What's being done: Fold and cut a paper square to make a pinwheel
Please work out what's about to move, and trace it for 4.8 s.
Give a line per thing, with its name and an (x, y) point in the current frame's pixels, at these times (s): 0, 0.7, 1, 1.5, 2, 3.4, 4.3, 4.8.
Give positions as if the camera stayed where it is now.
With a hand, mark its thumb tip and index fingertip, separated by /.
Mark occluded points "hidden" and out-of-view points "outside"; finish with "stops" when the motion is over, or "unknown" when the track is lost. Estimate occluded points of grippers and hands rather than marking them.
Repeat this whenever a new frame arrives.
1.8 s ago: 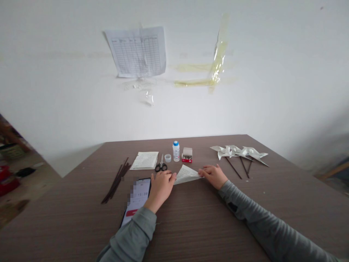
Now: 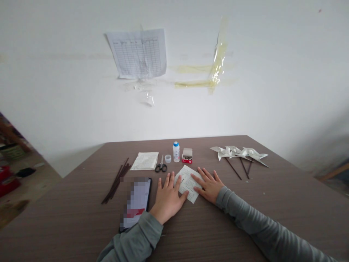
left hand: (184, 191)/(181, 177) (183, 190)/(176, 176) (181, 188)/(172, 175) (173, 185)/(178, 178) (175, 186)/(183, 180) (186, 207)/(187, 186) (184, 190)/(187, 187) (179, 185)/(183, 183)
right hand: (195, 188)/(188, 176) (205, 181)/(197, 171) (205, 183)/(192, 174) (201, 188)/(190, 185) (197, 191)/(190, 188) (196, 201)/(190, 188) (194, 183)/(193, 188) (197, 182)/(198, 188)

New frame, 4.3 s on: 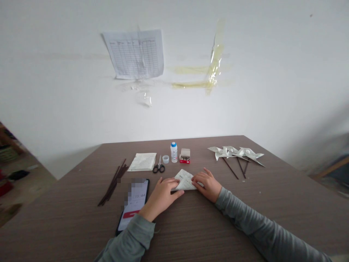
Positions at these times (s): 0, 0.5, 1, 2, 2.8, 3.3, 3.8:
right hand: (191, 183)/(190, 188) (193, 182)/(194, 188) (194, 180)/(190, 179) (195, 183)/(190, 181) stops

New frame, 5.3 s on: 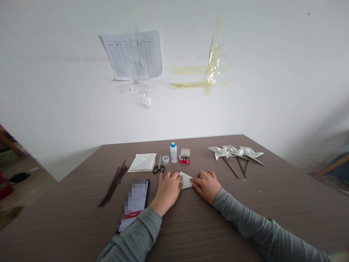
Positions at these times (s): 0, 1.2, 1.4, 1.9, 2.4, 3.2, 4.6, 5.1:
right hand: (194, 183)/(188, 183) (189, 186)/(191, 178) (192, 185)/(193, 176) (197, 184)/(198, 177) (197, 184)/(197, 177) (205, 183)/(198, 179) (194, 186)/(192, 174) (204, 184)/(197, 173)

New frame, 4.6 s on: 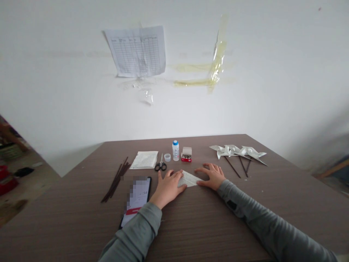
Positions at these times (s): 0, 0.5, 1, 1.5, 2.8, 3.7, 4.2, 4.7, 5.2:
left hand: (183, 185)/(186, 176) (183, 185)/(186, 177) (184, 185)/(187, 176) (185, 185)/(187, 175) (173, 186)/(180, 179) (165, 187)/(174, 177) (177, 185)/(183, 177) (184, 185)/(184, 179) (178, 187)/(182, 178)
right hand: (197, 183)/(194, 171) (206, 182)/(200, 171) (202, 183)/(191, 178) (192, 186)/(187, 176) (193, 186)/(188, 175) (193, 185)/(188, 175) (192, 185)/(187, 177) (187, 186)/(186, 177) (195, 187)/(190, 176)

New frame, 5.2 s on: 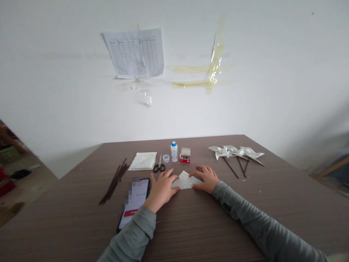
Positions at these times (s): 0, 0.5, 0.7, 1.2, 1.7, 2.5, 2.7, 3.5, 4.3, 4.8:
left hand: (176, 188)/(180, 179) (168, 188)/(175, 179) (168, 188)/(176, 179) (166, 189)/(176, 184) (166, 189)/(175, 183) (169, 188)/(175, 186) (169, 188)/(174, 186) (169, 186)/(174, 182) (171, 189)/(175, 186) (176, 188)/(183, 181)
right hand: (192, 188)/(188, 177) (201, 186)/(196, 175) (205, 186)/(198, 174) (206, 186)/(196, 179) (204, 184)/(196, 179) (197, 181)/(193, 176) (198, 180)/(193, 175) (198, 178)/(198, 179) (198, 184)/(195, 181) (194, 182)/(186, 180)

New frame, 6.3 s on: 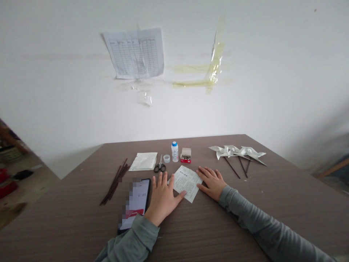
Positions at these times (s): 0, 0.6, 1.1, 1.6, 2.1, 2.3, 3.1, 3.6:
black-handled scissors: (160, 165) (160, 165) (161, 167) (159, 170) (164, 169) (169, 171) (177, 178) (185, 178)
left hand: (181, 190)/(172, 175) (166, 177)/(162, 170) (158, 175)/(159, 172) (154, 177)/(159, 176) (160, 176)/(165, 175) (164, 178)/(170, 178) (174, 188)/(177, 181) (173, 188)/(175, 179)
right hand: (198, 185)/(194, 172) (203, 175)/(198, 170) (201, 179)/(198, 172) (201, 179)/(198, 172) (201, 181)/(199, 171) (200, 180)/(198, 170) (197, 178)/(191, 170) (195, 179)/(190, 178)

